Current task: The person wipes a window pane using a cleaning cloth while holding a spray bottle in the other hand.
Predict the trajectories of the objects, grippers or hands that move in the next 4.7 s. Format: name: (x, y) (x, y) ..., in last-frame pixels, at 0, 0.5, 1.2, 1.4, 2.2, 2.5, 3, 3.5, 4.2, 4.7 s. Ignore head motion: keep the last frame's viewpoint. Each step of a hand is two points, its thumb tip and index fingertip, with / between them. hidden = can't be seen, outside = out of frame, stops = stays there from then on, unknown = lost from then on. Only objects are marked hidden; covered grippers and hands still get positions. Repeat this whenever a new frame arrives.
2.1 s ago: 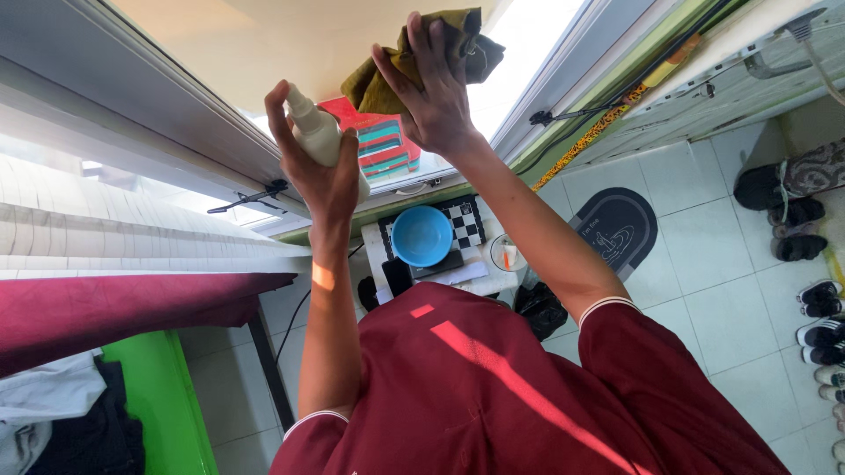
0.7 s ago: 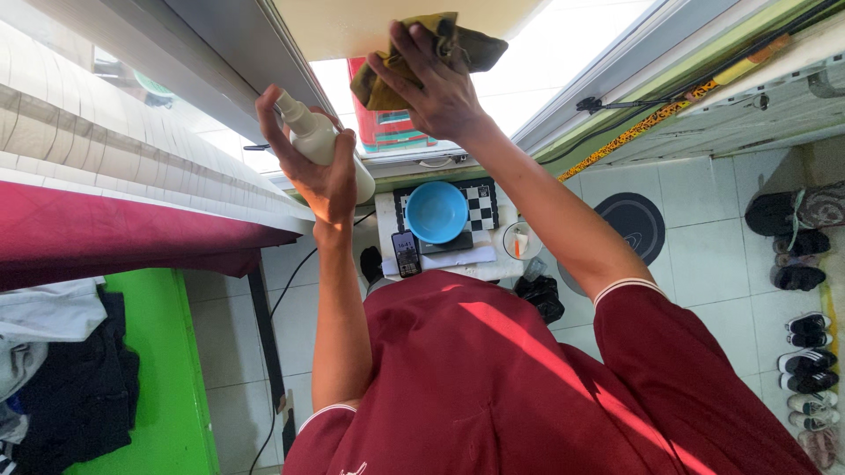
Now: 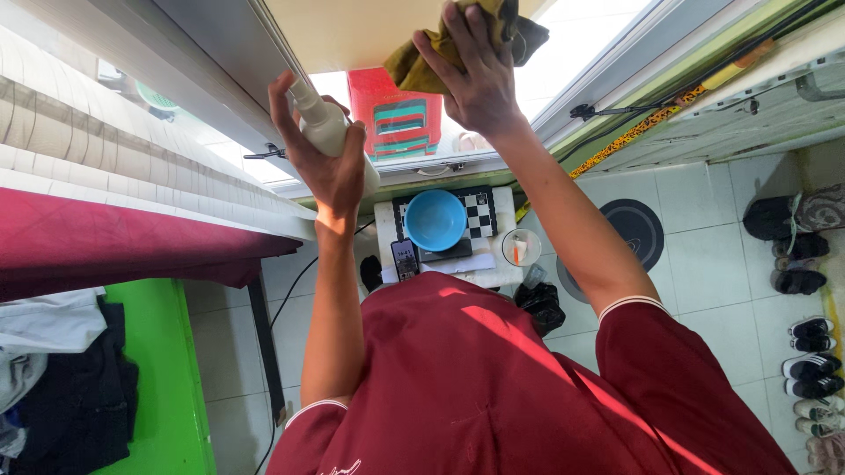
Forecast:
white spray bottle: (326, 129) (323, 122) (328, 120) (335, 120) (355, 116) (357, 118) (352, 117) (357, 112) (372, 122) (379, 148)
olive-yellow cleaning cloth: (465, 45) (489, 38) (450, 81) (474, 69) (482, 76) (477, 76) (508, 64) (548, 2) (513, 43) (571, 26)
left hand: (355, 127)/(288, 79) (354, 122)/(285, 72) (359, 123)/(292, 73) (367, 121)/(300, 66) (382, 121)/(325, 63) (384, 123)/(326, 62) (380, 117)/(324, 63) (384, 114)/(336, 52) (398, 119)/(349, 62) (406, 143)/(353, 94)
right hand: (449, 73)/(420, 37) (475, 56)/(457, 18) (439, 110)/(438, 100) (453, 91)/(469, 74) (464, 94)/(509, 52) (452, 109)/(503, 63) (491, 59)/(545, 58) (506, 20)/outside (476, 57)/(481, 55) (537, 27)/(566, 19)

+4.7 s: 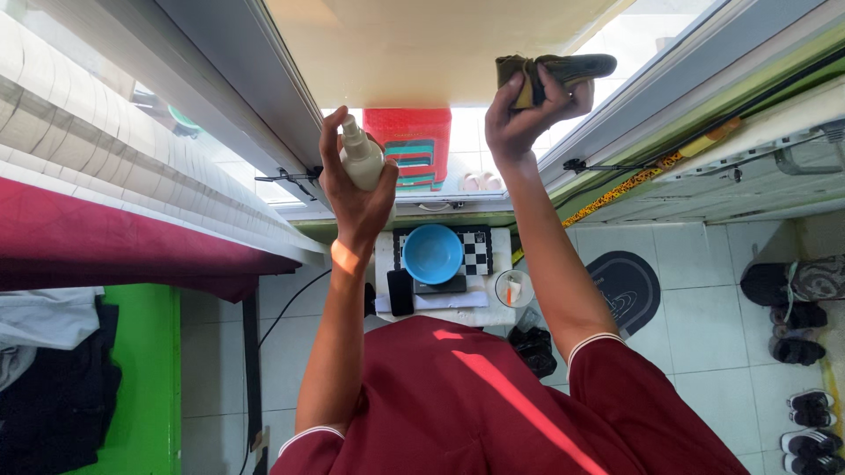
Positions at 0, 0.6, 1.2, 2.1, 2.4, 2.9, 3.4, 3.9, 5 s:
white spray bottle: (362, 160) (328, 191) (280, 181) (252, 177) (258, 177) (252, 175) (254, 171) (252, 161) (258, 131)
olive-yellow cleaning cloth: (548, 77) (430, 61) (368, 93) (428, 92) (394, 81) (326, 74) (341, 85) (325, 59) (424, 68)
left hand: (389, 159)/(342, 108) (352, 185)/(296, 142) (308, 178)/(240, 133) (278, 161)/(216, 144) (286, 165)/(222, 144) (284, 162)/(214, 139) (281, 157)/(217, 131) (281, 151)/(214, 121) (290, 126)/(229, 81)
right hand: (519, 75)/(543, 70) (400, 59)/(398, 46) (336, 109)/(313, 105) (406, 86)/(384, 90) (369, 87)/(348, 81) (294, 87)/(268, 78) (312, 95)/(286, 90) (287, 57)/(269, 52) (384, 62)/(415, 83)

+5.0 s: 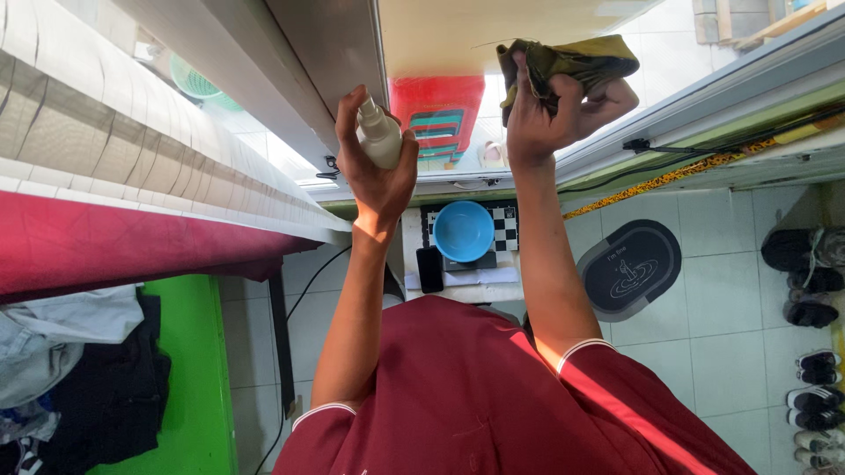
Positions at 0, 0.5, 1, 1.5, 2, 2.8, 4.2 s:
white spray bottle: (380, 140) (382, 135) (360, 142) (359, 157) (349, 166) (357, 157) (386, 153)
olive-yellow cleaning cloth: (565, 70) (542, 69) (570, 50) (436, 74) (439, 95) (435, 98) (524, 80)
left hand: (407, 131)/(360, 89) (409, 128)/(362, 83) (389, 135)/(335, 92) (384, 147)/(329, 109) (373, 155)/(319, 119) (382, 146)/(327, 108) (411, 145)/(362, 104)
right hand: (518, 61)/(550, 85) (494, 80)/(520, 63) (522, 53)/(530, 31) (400, 97)/(382, 77) (407, 128)/(389, 103) (409, 112)/(385, 96) (475, 83)/(472, 61)

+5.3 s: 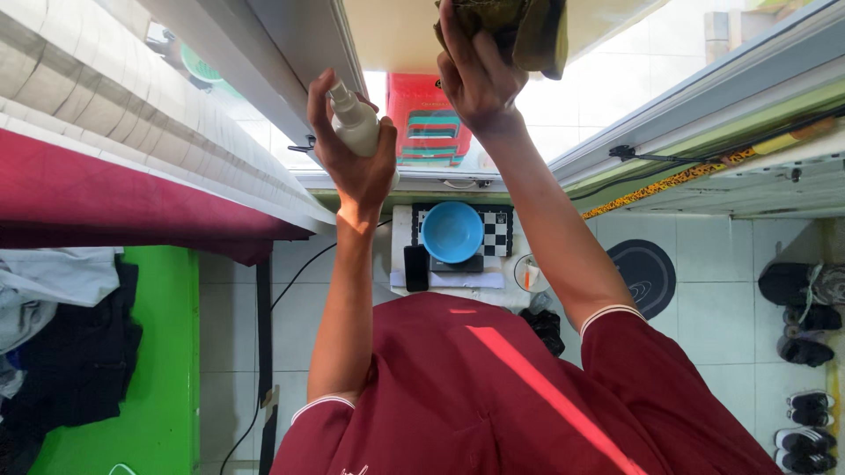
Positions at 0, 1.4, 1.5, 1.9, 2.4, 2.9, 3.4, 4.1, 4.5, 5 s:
white spray bottle: (357, 127) (323, 152) (329, 150) (355, 144) (339, 147) (342, 143) (343, 141) (344, 140) (351, 134) (356, 134)
olive-yellow cleaning cloth: (512, 29) (455, 65) (474, 73) (491, 95) (433, 91) (432, 73) (427, 92) (414, 36) (428, 70) (421, 19)
left hand: (384, 119)/(328, 74) (350, 143)/(297, 103) (355, 141)/(302, 100) (381, 137)/(336, 91) (364, 141)/(312, 99) (369, 135)/(318, 93) (368, 134)/(320, 90) (370, 137)/(319, 90) (375, 131)/(325, 84) (382, 132)/(332, 81)
right hand: (462, 42)/(449, 5) (408, 72)/(416, 63) (429, 70)/(439, 72) (451, 88)/(463, 89) (393, 83)/(404, 84) (385, 65)/(392, 67) (387, 95)/(391, 89) (363, 9)/(375, 4) (374, 68)/(385, 64) outside

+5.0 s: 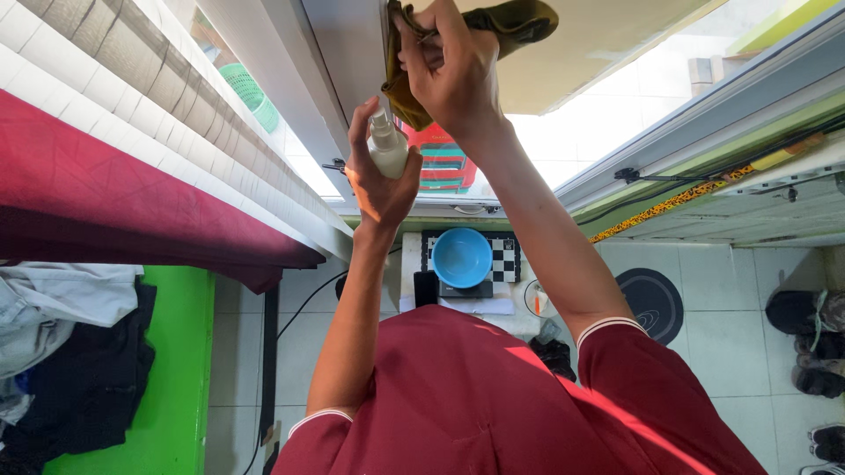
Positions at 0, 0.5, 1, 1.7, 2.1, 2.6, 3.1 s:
white spray bottle: (387, 149) (388, 153) (399, 147) (395, 160) (379, 170) (389, 167) (406, 171)
olive-yellow cleaning cloth: (456, 46) (455, 53) (498, 77) (436, 64) (465, 102) (458, 138) (469, 170)
left hand: (410, 148)/(370, 100) (413, 150)/(369, 103) (423, 146)/(384, 96) (419, 159)/(380, 111) (403, 166)/(360, 124) (410, 167)/(372, 124) (426, 169)/(392, 126)
right hand: (397, 25)/(417, 27) (395, 31)/(417, 32) (442, 58)/(463, 65) (407, 19)/(415, 33) (416, 89)/(434, 92) (441, 118)/(458, 134) (481, 150)/(491, 166)

